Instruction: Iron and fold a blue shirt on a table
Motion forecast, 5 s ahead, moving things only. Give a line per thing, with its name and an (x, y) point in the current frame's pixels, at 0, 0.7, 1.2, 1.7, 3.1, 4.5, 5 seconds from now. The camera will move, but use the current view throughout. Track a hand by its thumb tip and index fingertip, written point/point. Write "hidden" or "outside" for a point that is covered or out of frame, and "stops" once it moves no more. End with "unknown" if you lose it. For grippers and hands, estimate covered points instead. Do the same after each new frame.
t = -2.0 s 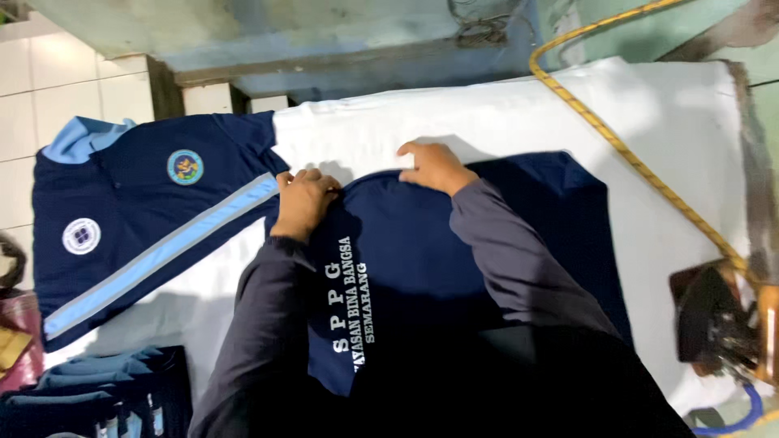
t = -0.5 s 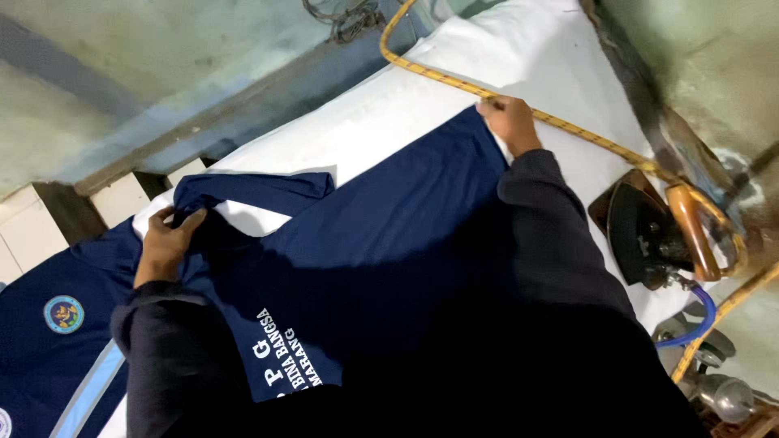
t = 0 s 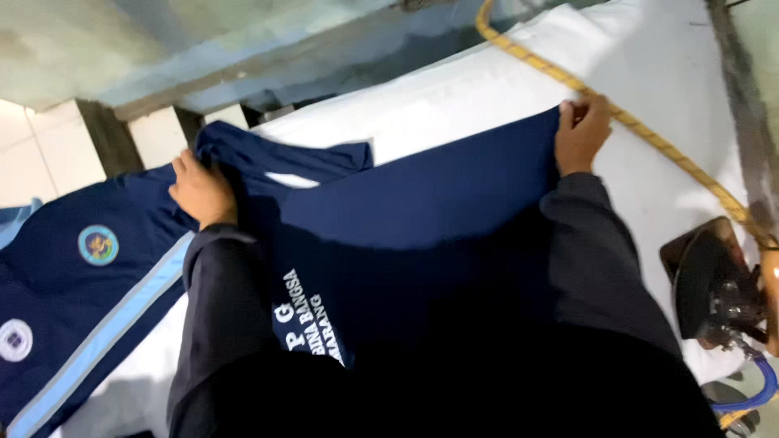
navy long-sleeved polo shirt with white lettering: (389, 262) (385, 267) (385, 267) (389, 268) (410, 301) (414, 295) (410, 284)
left hand: (215, 167)/(192, 151) (323, 334)/(296, 306) outside/(345, 420) outside/(353, 416) (471, 397)/(457, 362) (202, 351)/(202, 353) (256, 416)/(249, 416)
right hand: (562, 101)/(577, 106) (557, 241)/(576, 208) (647, 353)/(649, 358) (619, 343)/(634, 339) (573, 306)/(600, 273) (577, 332)/(602, 303) (577, 338)/(601, 307)

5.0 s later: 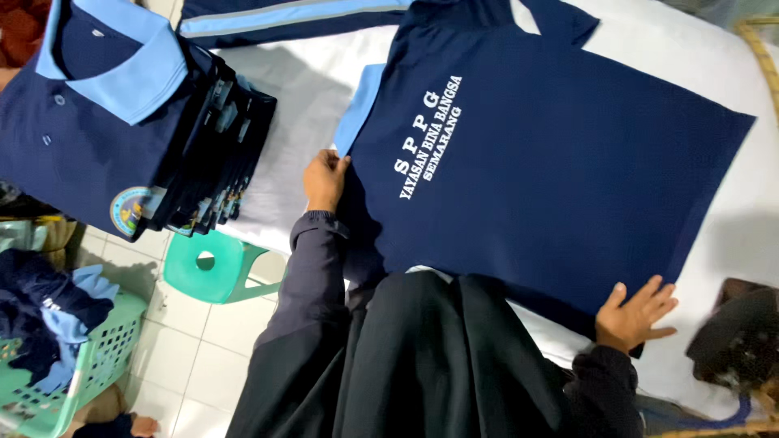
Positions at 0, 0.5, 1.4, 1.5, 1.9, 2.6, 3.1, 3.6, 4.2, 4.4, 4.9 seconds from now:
navy long-sleeved polo shirt with white lettering: (523, 164) (515, 165) (509, 168) (513, 166) (532, 152) (535, 144) (520, 139) (528, 133) (537, 135) stops
left hand: (348, 159)/(340, 158) (329, 172)/(331, 162) (299, 303)/(306, 294) (285, 285)/(290, 274) (347, 174)/(348, 144) (426, 207)/(433, 182) (355, 180)/(357, 161) (352, 158)/(344, 153) (386, 156)/(390, 133) (395, 151)/(379, 118) (401, 167)/(376, 136)
right hand: (621, 287)/(659, 279) (624, 291)/(661, 283) (623, 338)/(632, 347) (628, 343)/(632, 351) (705, 297)/(698, 291) (446, 196)/(459, 169) (499, 67)/(512, 53) (437, 211)/(441, 177) (437, 219)/(442, 183) (443, 214)/(449, 178) (651, 254)/(681, 238)

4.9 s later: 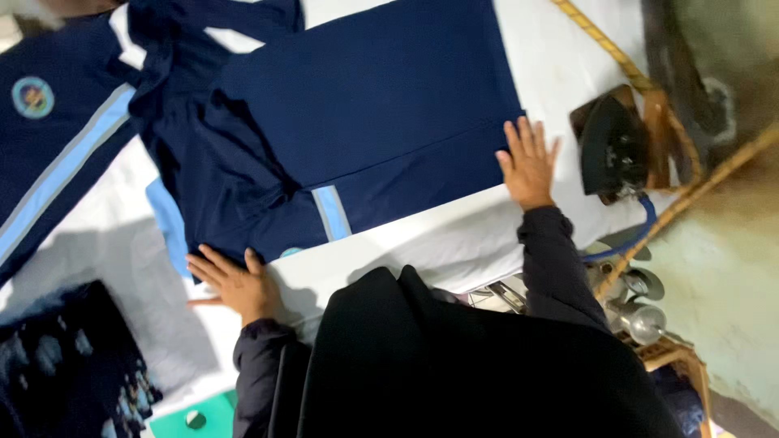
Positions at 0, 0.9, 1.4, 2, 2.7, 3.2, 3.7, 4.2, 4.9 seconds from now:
navy long-sleeved polo shirt with white lettering: (335, 134) (329, 143) (298, 149) (292, 153) (274, 163) (290, 159) (310, 147) (329, 146) (334, 131)
left hand: (251, 251)/(205, 247) (240, 241)/(193, 232) (234, 196)/(220, 191) (209, 219)/(207, 204) (229, 235)/(215, 214) (201, 248)/(186, 249) (211, 254)/(201, 248) (204, 262)/(193, 252) (310, 171)/(289, 145)
right hand: (496, 152)/(506, 123) (282, 205)/(271, 186) (260, 180)/(253, 189) (276, 206)/(268, 206) (262, 207)/(231, 188) (254, 57)/(229, 63) outside (496, 152)/(485, 160) (440, 145)/(455, 115)

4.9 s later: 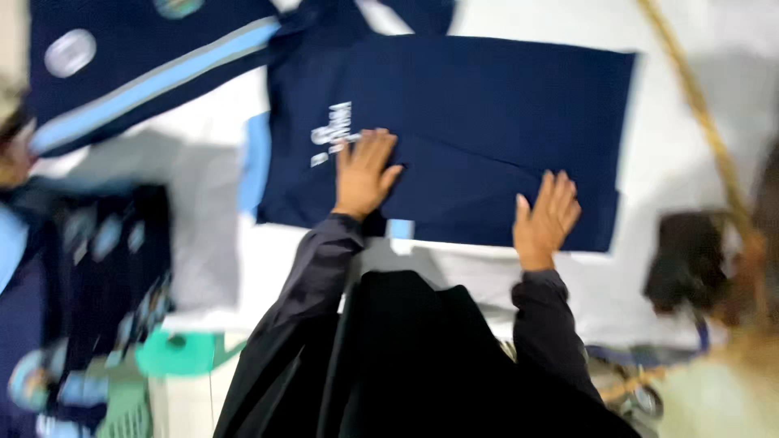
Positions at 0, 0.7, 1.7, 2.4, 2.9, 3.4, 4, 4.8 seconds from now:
navy long-sleeved polo shirt with white lettering: (438, 140) (431, 150) (425, 139) (436, 148) (435, 142) (419, 141) (425, 172) (422, 177)
left hand: (398, 166)/(391, 135) (267, 211)/(258, 210) (386, 239)/(384, 203) (257, 114)/(244, 113) (265, 91)/(263, 95) (263, 105)/(257, 87) (254, 109)/(254, 91) (248, 107)/(259, 106)
right hand: (526, 194)/(555, 173) (430, 241)/(439, 209) (584, 218)/(607, 209) (538, 183)/(550, 167) (581, 111)/(577, 99) (602, 81)/(586, 57) (562, 112)/(553, 87) (386, 292)/(367, 281)

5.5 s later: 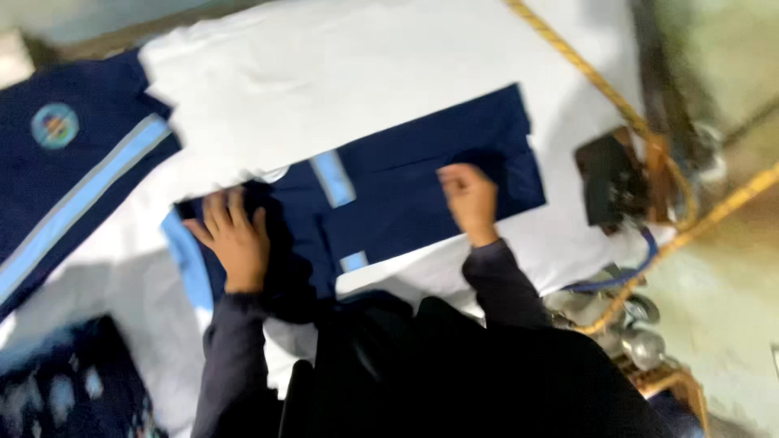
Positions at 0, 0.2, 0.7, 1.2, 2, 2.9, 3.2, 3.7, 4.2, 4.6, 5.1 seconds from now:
left hand: (269, 214)/(241, 188) (333, 223)/(314, 200) (296, 233)/(309, 205) (318, 200)/(316, 188) (362, 191)/(344, 154) (176, 197)/(168, 203) (166, 200)/(163, 207) (176, 210)/(176, 207) (182, 250)/(187, 211) (179, 256)/(195, 224) (181, 243)/(195, 221)
right hand: (444, 178)/(439, 175) (525, 149)/(518, 143) (543, 141)/(532, 130) (542, 113)/(543, 117) (485, 129)/(502, 100) (302, 211)/(291, 175) (299, 212)/(288, 174) (302, 212)/(289, 176) (375, 268)/(377, 261) (427, 288)/(425, 274) (492, 219)/(496, 218)

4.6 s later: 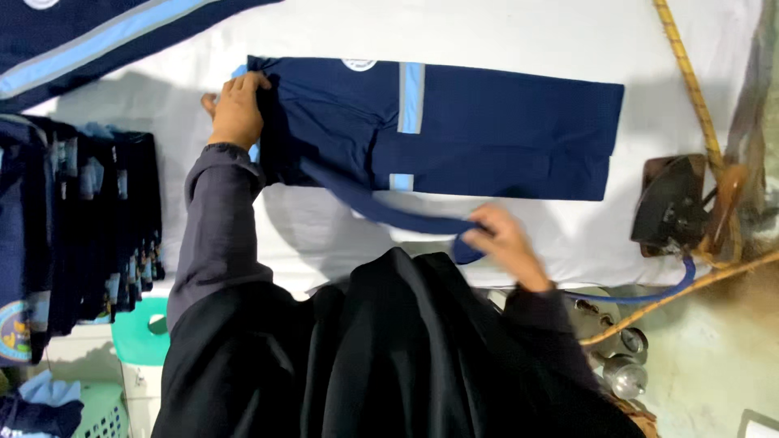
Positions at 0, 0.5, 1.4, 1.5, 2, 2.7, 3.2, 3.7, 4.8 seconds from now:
left hand: (243, 114)/(268, 89) (245, 105)/(265, 89) (242, 105)/(264, 91) (241, 104)/(264, 90) (238, 102)/(259, 94) (242, 100)/(264, 85) (272, 87)/(266, 78) (273, 92)/(264, 65) (250, 52)/(237, 61)
right hand: (467, 235)/(469, 221) (546, 200)/(549, 201) (525, 142)/(529, 143) (539, 145)/(538, 143) (498, 280)/(513, 279) (591, 173)/(585, 182) (561, 123)/(562, 132) (549, 122)/(567, 100) (507, 129)/(532, 103)

